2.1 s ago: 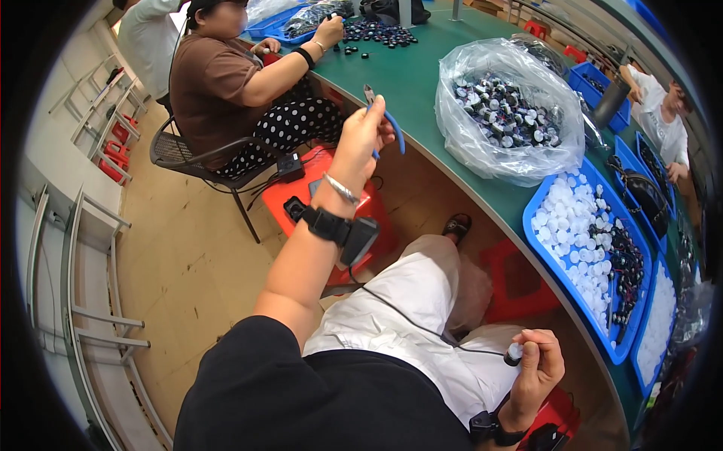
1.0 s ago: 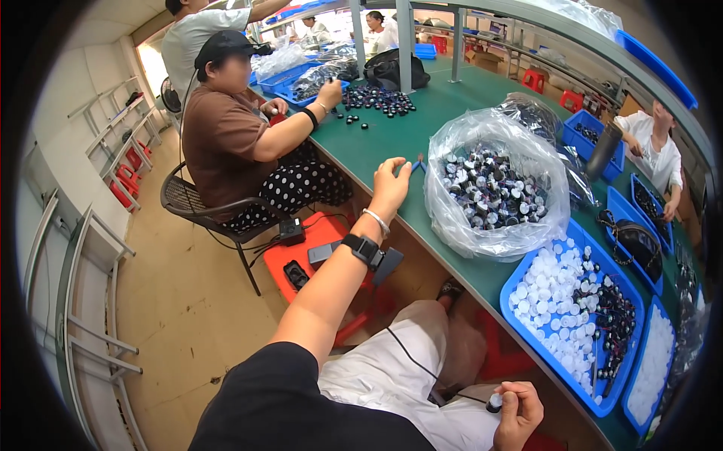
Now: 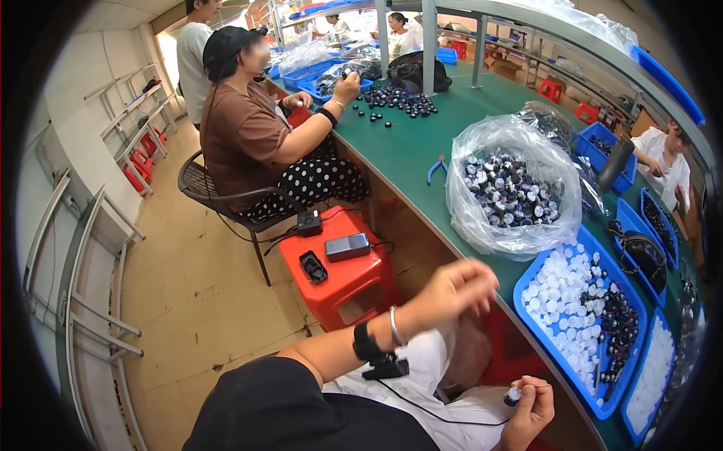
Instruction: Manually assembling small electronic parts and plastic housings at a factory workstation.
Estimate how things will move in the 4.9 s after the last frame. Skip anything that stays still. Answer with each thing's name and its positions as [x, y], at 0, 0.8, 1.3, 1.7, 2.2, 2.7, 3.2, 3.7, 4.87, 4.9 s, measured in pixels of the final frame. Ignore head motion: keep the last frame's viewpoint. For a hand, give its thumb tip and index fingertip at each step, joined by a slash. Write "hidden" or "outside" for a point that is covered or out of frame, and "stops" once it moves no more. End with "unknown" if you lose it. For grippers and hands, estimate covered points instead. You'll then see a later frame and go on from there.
black wired component with white cap: [513, 396] [502, 372] [519, 363] [509, 366] [505, 368] [504, 369] stops
left hand: [489, 290]/[494, 286] [496, 372]/[501, 369] [512, 361]/[518, 357] [502, 371]/[511, 360] [499, 372]/[507, 364] [499, 373]/[507, 364] [500, 377]/[509, 367] stops
right hand: [525, 385]/[523, 378] [513, 370]/[510, 368] [525, 361]/[523, 358] [521, 365]/[514, 362] [516, 366]/[509, 364] [510, 369]/[501, 371] [512, 370]/[501, 372] [514, 372]/[504, 370] stops

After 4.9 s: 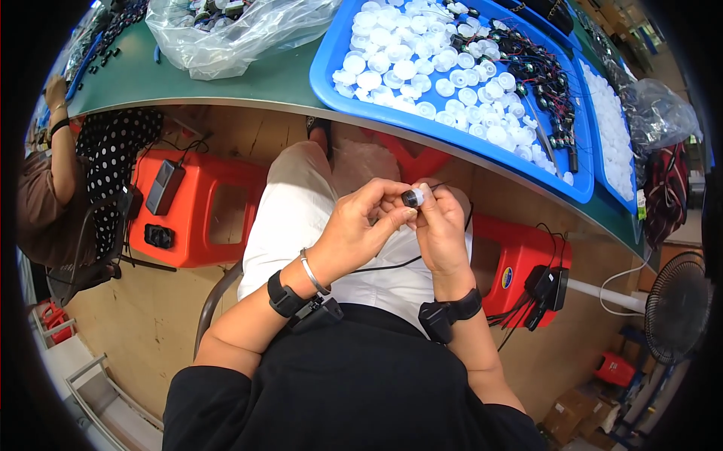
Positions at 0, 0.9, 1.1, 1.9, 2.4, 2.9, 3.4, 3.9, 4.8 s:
left hand: [408, 212]/[409, 193] [401, 209]/[407, 196] [404, 206]/[410, 194] [389, 188]/[404, 200] [391, 193]/[408, 206] [401, 212]/[402, 187] [405, 203]/[408, 188] [399, 203]/[406, 202] [404, 217]/[402, 202]
right hand: [426, 187]/[412, 190] [418, 195]/[421, 197] [417, 195]/[416, 196] [398, 208]/[406, 182] [396, 210]/[411, 190] [414, 205]/[412, 187] [417, 203]/[414, 186] [404, 216]/[407, 190] [419, 208]/[415, 191]

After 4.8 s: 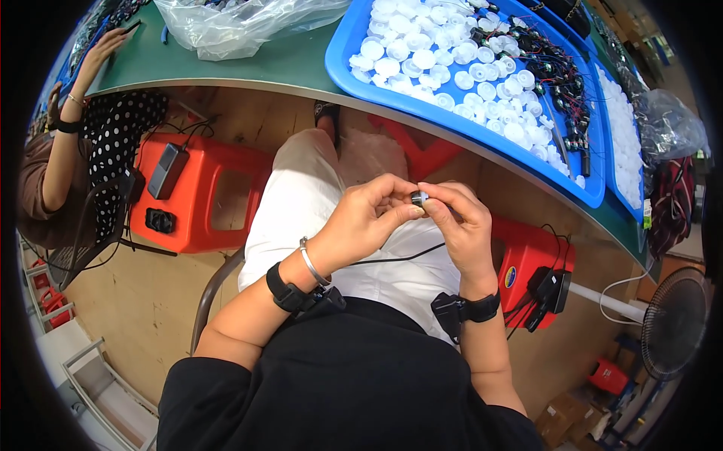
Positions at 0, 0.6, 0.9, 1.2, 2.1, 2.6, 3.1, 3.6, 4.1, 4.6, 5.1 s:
left hand: [415, 210]/[413, 195] [408, 193]/[419, 191] [416, 203]/[419, 186] [413, 206]/[420, 187] [416, 205]/[424, 194] [413, 206]/[424, 198] [411, 206]/[419, 199] [418, 212]/[418, 195] stops
right hand: [430, 202]/[427, 185] [414, 211]/[425, 174] [423, 204]/[426, 184] [438, 202]/[426, 188] [434, 197]/[428, 195] [432, 198]/[421, 198] [430, 198]/[419, 197] [434, 192]/[426, 191] [434, 193]/[422, 196] stops

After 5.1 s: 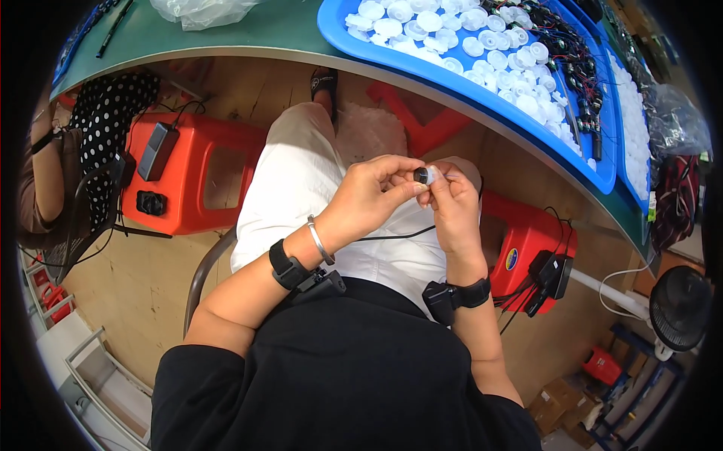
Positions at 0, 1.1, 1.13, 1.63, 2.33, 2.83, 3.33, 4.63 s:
black wired component with white cap: [424, 176] [420, 162] [420, 161] [417, 177] [421, 183] [445, 141] hidden hidden
left hand: [418, 189]/[421, 167] [409, 163]/[422, 167] [407, 160]/[422, 168] [405, 162]/[427, 174] [413, 166]/[428, 181] [434, 137]/[450, 145] outside [490, 54]/[490, 51]
right hand: [433, 169]/[422, 171] [440, 163]/[432, 154] [440, 163]/[432, 153] [406, 183]/[417, 166] [411, 184]/[420, 170] [432, 170]/[471, 120] [572, 70]/[564, 62] [586, 115]/[579, 80]

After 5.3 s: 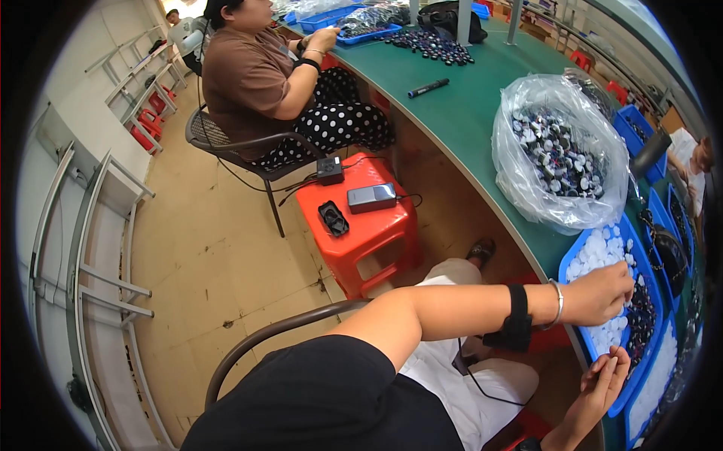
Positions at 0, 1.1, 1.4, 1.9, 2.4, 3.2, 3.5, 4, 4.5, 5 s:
white round plastic cap: hidden hidden hidden hidden [493, 252] hidden hidden [418, 193] [429, 166] [438, 143]
left hand: [618, 304]/[619, 303] [555, 355]/[553, 357] [553, 359]/[550, 362] [546, 324]/[549, 324] [491, 241]/[502, 237] [404, 194]/[403, 177] [409, 181]/[401, 167] [432, 190]/[430, 175] [457, 153]/[455, 140] [451, 138]/[448, 135]
right hand: [615, 356]/[612, 346] [556, 356]/[550, 357] [553, 361]/[547, 363] [551, 361]/[546, 361] [555, 360]/[549, 360] [547, 361]/[543, 362] [547, 365]/[543, 366] [541, 358]/[539, 360] stops

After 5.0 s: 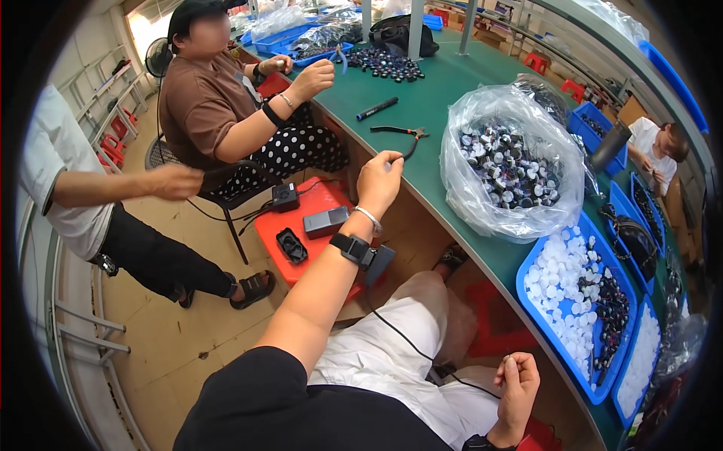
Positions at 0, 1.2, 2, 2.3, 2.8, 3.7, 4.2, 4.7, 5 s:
white round plastic cap: [387, 166] [486, 352] [479, 349] [471, 343] [475, 350] [476, 350] [475, 350] [475, 353] [476, 357]
left hand: [400, 159]/[397, 157] [497, 363]/[505, 358] [491, 356]/[490, 357] [475, 333]/[484, 338] [477, 335]/[485, 346] [478, 336]/[486, 346] [478, 337]/[485, 346] [478, 340]/[485, 352] [479, 345]/[485, 354]
right hand: [510, 359]/[508, 361] [506, 354]/[503, 351] [495, 364]/[491, 366] [493, 357]/[491, 358] [488, 365]/[489, 366] [487, 364]/[488, 367] [486, 364]/[487, 365] stops

